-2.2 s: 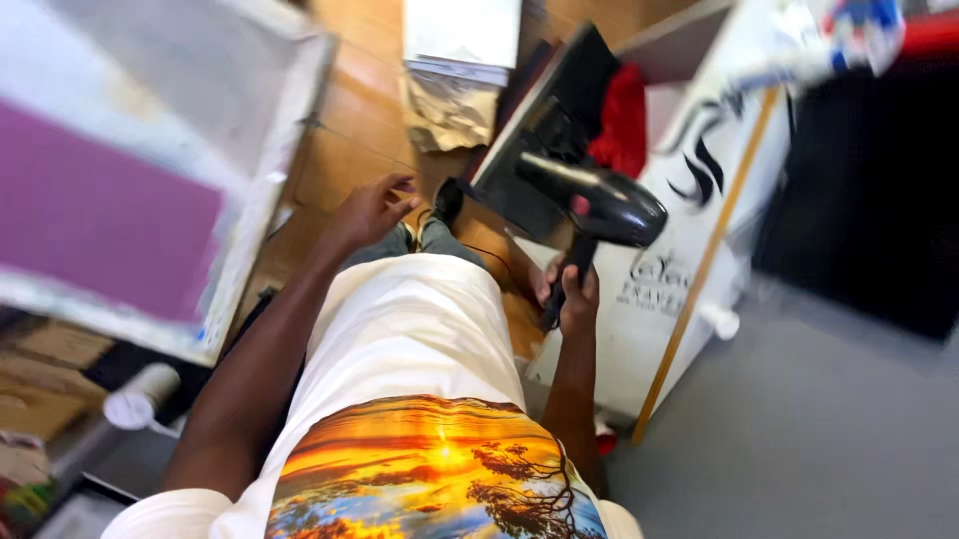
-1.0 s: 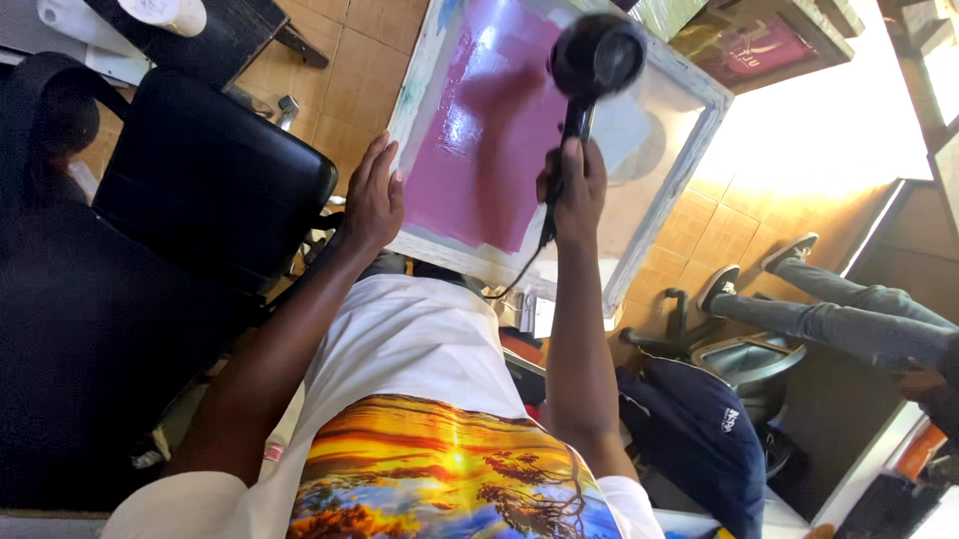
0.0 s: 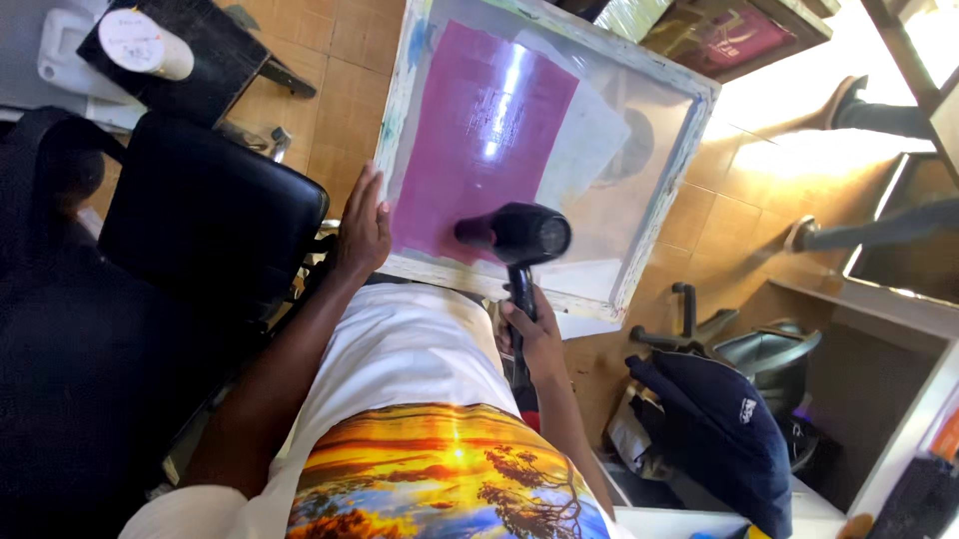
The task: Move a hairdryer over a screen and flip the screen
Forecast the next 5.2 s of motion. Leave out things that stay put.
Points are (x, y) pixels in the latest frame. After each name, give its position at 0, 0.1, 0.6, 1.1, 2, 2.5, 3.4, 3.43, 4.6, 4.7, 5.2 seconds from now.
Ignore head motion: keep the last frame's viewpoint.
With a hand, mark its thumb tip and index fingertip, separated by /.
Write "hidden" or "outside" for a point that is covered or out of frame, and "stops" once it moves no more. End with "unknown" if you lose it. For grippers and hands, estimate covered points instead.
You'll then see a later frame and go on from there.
black hairdryer: (520, 237) (541, 248) (570, 232) (595, 143) (514, 56) (488, 209) (575, 240) (575, 237) (617, 175) (628, 169) (632, 169)
screen printing frame with purple patch: (542, 153) (539, 154) (540, 156) (541, 158) (537, 150) (536, 161) (540, 165) (540, 165) (548, 168) stops
left hand: (383, 201)/(383, 170) (377, 197)/(361, 168) (384, 189)/(380, 198) (385, 192)/(377, 207) (387, 195)/(383, 193) (409, 206)/(405, 171) (416, 209)/(408, 173) (412, 203)/(399, 168) (405, 134)/(400, 164) (406, 139)/(400, 169) (398, 157)/(395, 184)
right hand: (503, 307)/(504, 292) (513, 311)/(514, 307) (520, 286)/(532, 283) (545, 210)/(556, 206) (481, 148)/(496, 144) (469, 285)/(480, 273) (522, 296)/(534, 289) (524, 295)/(536, 289) (559, 239)/(572, 237) (569, 233)/(582, 230) (571, 231)/(583, 230)

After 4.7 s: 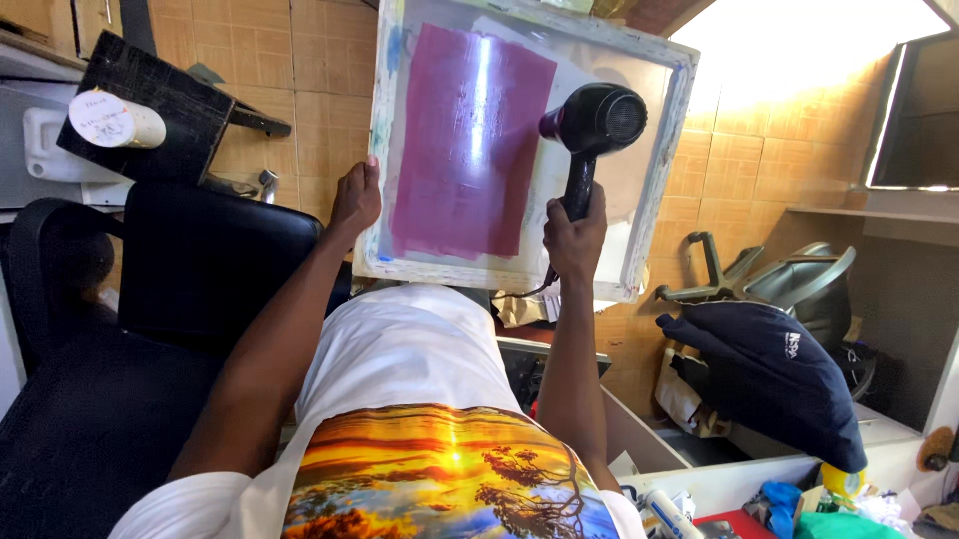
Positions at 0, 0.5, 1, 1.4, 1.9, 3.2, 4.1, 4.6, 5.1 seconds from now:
black hairdryer: (596, 121) (599, 120) (598, 105) (561, 45) (457, 153) (599, 115) (491, 113) (458, 70) (474, 203)
left hand: (374, 148)/(377, 179) (371, 168)/(376, 195) (373, 169)/(377, 195) (378, 175)/(378, 199) (378, 188)/(380, 214) (380, 186)/(386, 209) (382, 189)/(386, 214) (382, 192)/(384, 211) (401, 206)/(389, 175)
right hand: (553, 201)/(565, 195) (553, 199)/(565, 194) (554, 186)/(569, 179) (519, 139)/(533, 124) (451, 240)/(461, 231) (552, 189)/(566, 181) (478, 204)/(486, 191) (450, 175)/(458, 162) (465, 284)/(474, 278)

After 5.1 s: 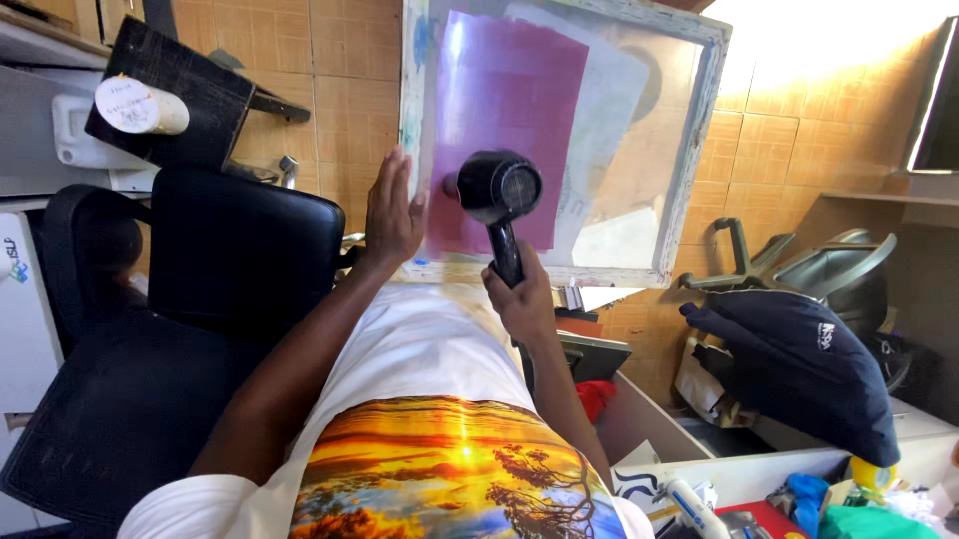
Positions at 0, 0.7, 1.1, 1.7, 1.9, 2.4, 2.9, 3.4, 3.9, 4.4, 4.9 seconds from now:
black hairdryer: (496, 189) (511, 167) (554, 216) (605, 179) (622, 145) (652, 53) outside (513, 54) (523, 199) (603, 198) (613, 170)
screen printing frame with purple patch: (557, 139) (565, 138) (570, 139) (579, 147) (576, 147) (580, 142) (574, 144) (574, 143) stops
left hand: (421, 191)/(409, 160) (449, 226)/(433, 183) (461, 245)/(428, 195) (461, 243)/(418, 204) (462, 244)/(419, 207) (461, 247)/(416, 209) (461, 246)/(415, 211) (461, 245)/(413, 210) (482, 251)/(426, 212) (466, 241)/(424, 210) (462, 241)/(422, 212)
right hand: (486, 272)/(496, 266) (493, 253)/(504, 246) (546, 298)/(552, 289) (590, 259)/(598, 250) (601, 230)/(613, 217) (617, 150)/(632, 143) (571, 100)/(588, 91) (517, 162)/(526, 149) (540, 277)/(543, 263) (595, 280)/(598, 262) (591, 252)/(597, 239)

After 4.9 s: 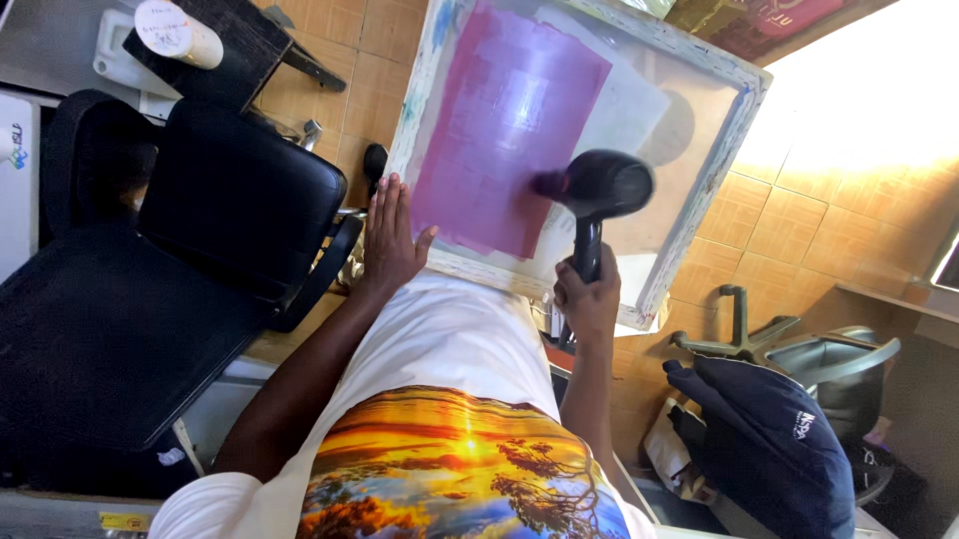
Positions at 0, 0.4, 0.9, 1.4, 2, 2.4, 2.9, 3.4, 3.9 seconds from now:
black hairdryer: (601, 186) (652, 106) (645, 24) outside (511, 186) (500, 147) (470, 191) (592, 233) (626, 154)
left hand: (439, 226)/(406, 187) (439, 227)/(406, 188) (439, 226)/(406, 186) (437, 223)/(406, 182) (440, 225)/(407, 187) (436, 222)/(407, 184) (413, 224)/(405, 188) (422, 208)/(399, 178) (422, 205)/(397, 176)
right hand: (561, 265)/(571, 253) (596, 188)/(609, 182) (588, 122)/(605, 118) (504, 98)/(524, 93) (506, 273)/(515, 263) (490, 237)/(499, 228) (480, 276)/(483, 257) (567, 310)/(575, 296) (579, 234)/(592, 224)

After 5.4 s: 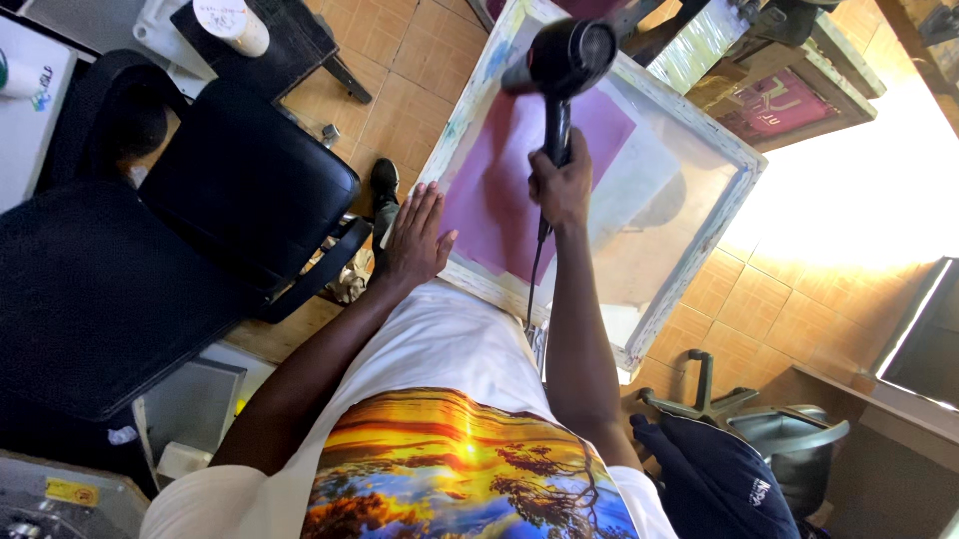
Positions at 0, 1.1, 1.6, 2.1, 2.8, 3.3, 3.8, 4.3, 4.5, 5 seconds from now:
black hairdryer: (566, 60) (508, 195) (532, 190) (570, 217) (571, 209) (647, 193) (662, 146) (669, 108) (630, 107) (578, 44)
left hand: (457, 230)/(444, 195) (453, 229)/(440, 195) (458, 229)/(444, 195) (459, 229)/(445, 195) (447, 217)/(434, 186) (436, 210)/(419, 176) (436, 212)/(418, 178) (438, 212)/(437, 184) (441, 214)/(438, 185) (452, 222)/(439, 189)
right hand: (533, 153)/(545, 145) (495, 275)/(503, 265) (512, 269)/(520, 264) (547, 293)/(561, 284) (540, 281)/(550, 273) (592, 259)/(604, 256) (609, 219)/(620, 214) (613, 184)/(626, 179) (581, 186)/(594, 184) (546, 136)/(564, 127)

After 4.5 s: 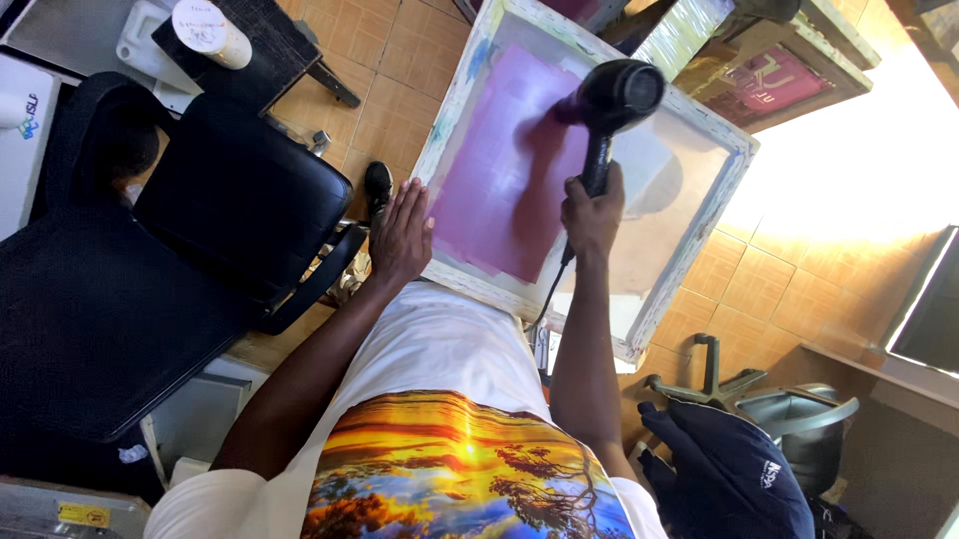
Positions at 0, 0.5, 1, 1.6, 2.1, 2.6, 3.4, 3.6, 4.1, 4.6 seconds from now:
black hairdryer: (614, 97) (556, 37) (521, 98) (493, 192) (497, 174) (491, 193) (547, 264) (585, 274) (569, 276) (622, 212)
left hand: (431, 218)/(425, 189) (442, 224)/(427, 192) (432, 222)/(429, 193) (432, 223)/(429, 193) (431, 221)/(426, 190) (430, 225)/(418, 189) (437, 234)/(435, 207) stops
right hand: (570, 181)/(582, 178) (531, 133)/(547, 122) (505, 191)/(517, 182) (494, 274)/(499, 261) (496, 256)/(504, 235) (496, 272)/(504, 249) (548, 343)/(556, 322) (572, 353)/(580, 337) (562, 356)/(566, 336) (585, 285)/(593, 278)

